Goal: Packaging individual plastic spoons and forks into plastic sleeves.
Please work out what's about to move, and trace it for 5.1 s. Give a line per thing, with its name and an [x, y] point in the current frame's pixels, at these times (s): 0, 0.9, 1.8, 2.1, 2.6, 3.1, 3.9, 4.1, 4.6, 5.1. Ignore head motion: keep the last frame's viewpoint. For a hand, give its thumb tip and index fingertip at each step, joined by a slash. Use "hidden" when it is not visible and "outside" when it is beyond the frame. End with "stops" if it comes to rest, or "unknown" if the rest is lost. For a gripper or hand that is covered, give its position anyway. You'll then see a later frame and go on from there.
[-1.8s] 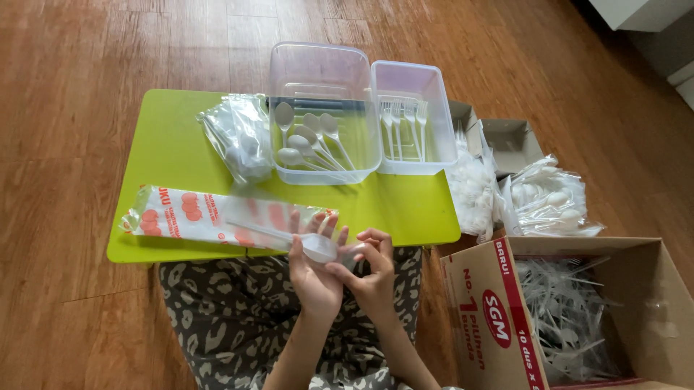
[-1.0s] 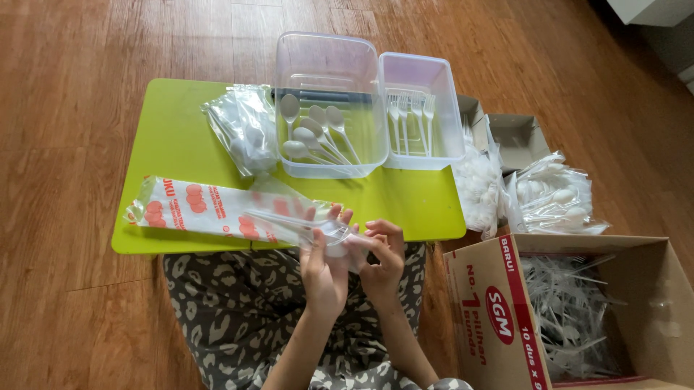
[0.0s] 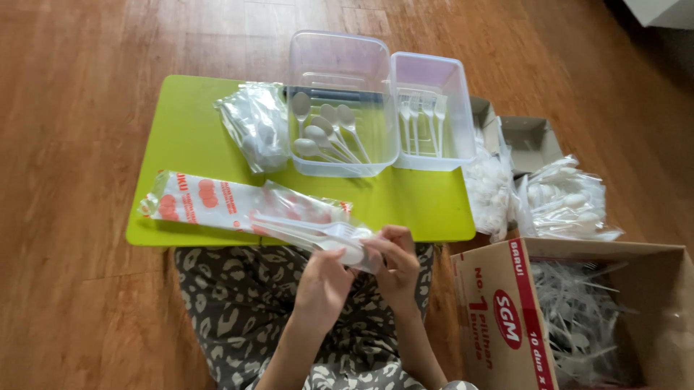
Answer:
clear sleeve packed with spoon and fork: [320, 238] [195, 91] [200, 122] stops
clear plastic sleeve: hidden hidden hidden hidden hidden [363, 226] [402, 247] [407, 239] [408, 224] [412, 219]
left hand: [342, 248]/[336, 215] [212, 127]/[157, 88] [206, 165]/[205, 156] [208, 165]/[214, 149] [293, 219]/[283, 194] [301, 227]/[303, 205] [417, 236]/[419, 202] [413, 205]/[413, 188] [411, 202]/[403, 201] [417, 197]/[416, 185]
right hand: [370, 253]/[364, 240] [359, 214]/[353, 207] [360, 234]/[348, 226] [361, 239]/[335, 225] [325, 252]/[321, 225] [372, 241]/[371, 237] [400, 248]/[409, 214] [423, 210]/[443, 174] [423, 136]/[437, 120] [425, 144]/[426, 140]

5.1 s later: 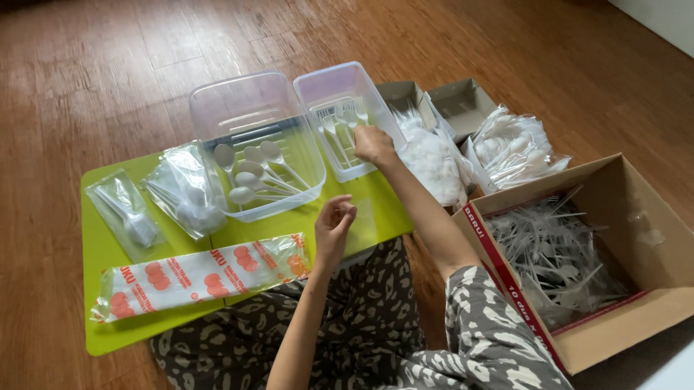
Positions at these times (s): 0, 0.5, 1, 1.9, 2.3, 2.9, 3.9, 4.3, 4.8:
clear plastic sleeve: [359, 230] [362, 230] [363, 227] [363, 238] [363, 238] [363, 237] [362, 252] [359, 244] [350, 240]
white plastic fork: [354, 127] [357, 123] [354, 118] [390, 173] [376, 171] [381, 183] [372, 231] [367, 228] [360, 224]
left hand: [356, 208]/[351, 196] [356, 211]/[356, 203] [356, 209]/[356, 204] [365, 218]/[363, 214] [364, 215]/[363, 212] [364, 216]/[361, 210] [360, 213]/[359, 207] [340, 208]/[337, 203] [330, 204]/[323, 197]
right hand: [355, 151]/[356, 146] [357, 152]/[366, 131] [359, 142]/[363, 136] [374, 196]/[384, 187] [367, 202]/[375, 197] [368, 206]/[372, 208] [372, 188]/[375, 178] [262, 175]/[256, 153] [259, 187]/[257, 168]

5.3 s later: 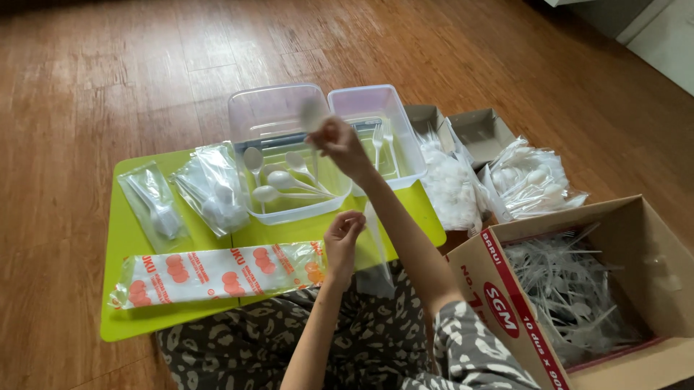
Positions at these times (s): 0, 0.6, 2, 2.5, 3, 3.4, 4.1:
clear plastic sleeve: [373, 256] [372, 266] [375, 271] [373, 272] [373, 272] [372, 274] [383, 273]
white plastic fork: [376, 235] [388, 258] [389, 263] [386, 263] [386, 266] [382, 269] [392, 267]
white plastic spoon: [312, 128] [422, 206] [421, 206] [424, 208] [401, 206] [395, 216] [373, 256]
left hand: [363, 218]/[360, 211] [384, 233]/[382, 227] [387, 238]/[384, 231] [386, 239]/[382, 235] [386, 238]/[382, 231] [387, 241]/[379, 226] [375, 232]/[367, 216]
right hand: [311, 140]/[314, 132] [422, 197]/[448, 188] [431, 199]/[457, 190] [434, 201]/[461, 192] [410, 205]/[427, 185] [398, 210]/[415, 199] [376, 236]/[368, 216]

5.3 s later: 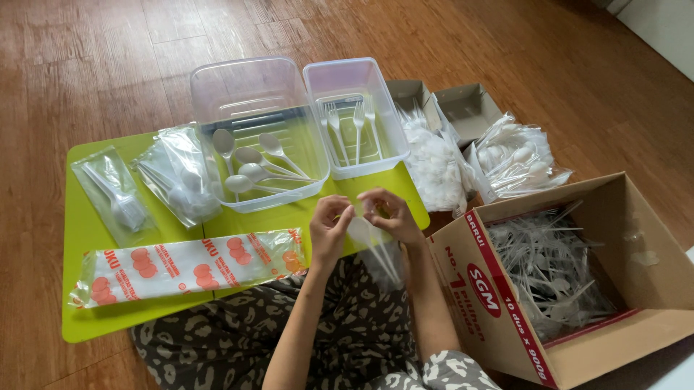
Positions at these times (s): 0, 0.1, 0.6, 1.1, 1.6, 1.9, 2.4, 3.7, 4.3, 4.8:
clear plastic sleeve: [375, 248] [372, 248] [366, 253] [358, 219] [365, 202] [357, 203] [354, 200] [362, 202] [354, 209] [342, 222]
white plastic fork: [383, 248] [378, 251] [372, 253] [366, 218] [375, 203] [368, 202] [364, 200] [371, 198] [361, 197] [349, 208]
white plastic spoon: [368, 244] [364, 246] [362, 250] [354, 217] [361, 198] [353, 201] [351, 201] [356, 202] [345, 213] [341, 231]
left hand: [352, 206]/[348, 203] [351, 206]/[344, 197] [366, 215]/[343, 186] [359, 215]/[335, 189] [374, 220]/[363, 210] [366, 216]/[355, 215] [355, 211]/[343, 203] [374, 229]/[365, 227] [347, 192]/[336, 181] [317, 207]/[314, 210]
right hand: [362, 215]/[360, 197] [361, 215]/[361, 203] [364, 211]/[375, 209] [362, 223]/[373, 197] [359, 225]/[370, 225] [357, 224]/[382, 222] [358, 215]/[364, 212] [365, 214]/[369, 209] [370, 213]/[370, 210] [368, 219]/[363, 207]

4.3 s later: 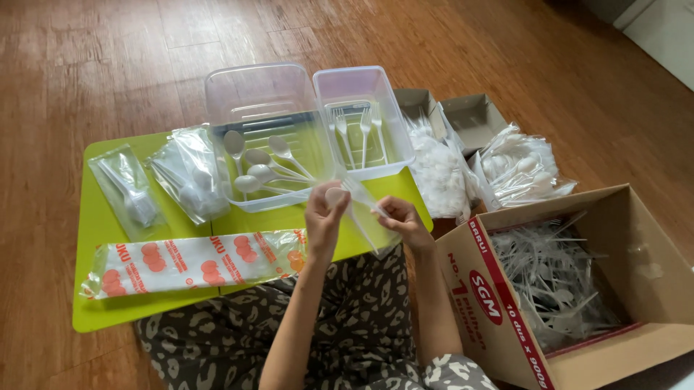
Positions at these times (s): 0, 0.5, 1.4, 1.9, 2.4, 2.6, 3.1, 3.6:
clear plastic sleeve: [359, 212] [346, 224] [99, 155] [144, 183] stops
white plastic fork: [365, 200] [354, 211] [114, 150] [150, 181] stops
white plastic spoon: [350, 216] [346, 233] [80, 162] [139, 189] stops
left hand: [352, 196]/[341, 185] [323, 209]/[319, 212] [77, 155]/[81, 157] [173, 224]/[168, 217] [259, 245]/[252, 233] [272, 245]/[266, 228] [193, 229]/[180, 216] [185, 219]/[178, 214]
right hand: [375, 217]/[374, 214] [372, 223]/[367, 211] [373, 218]/[366, 203] [358, 230]/[349, 218] [306, 247]/[301, 239] [308, 248]/[296, 247] [311, 261]/[301, 245] [310, 257]/[301, 244]

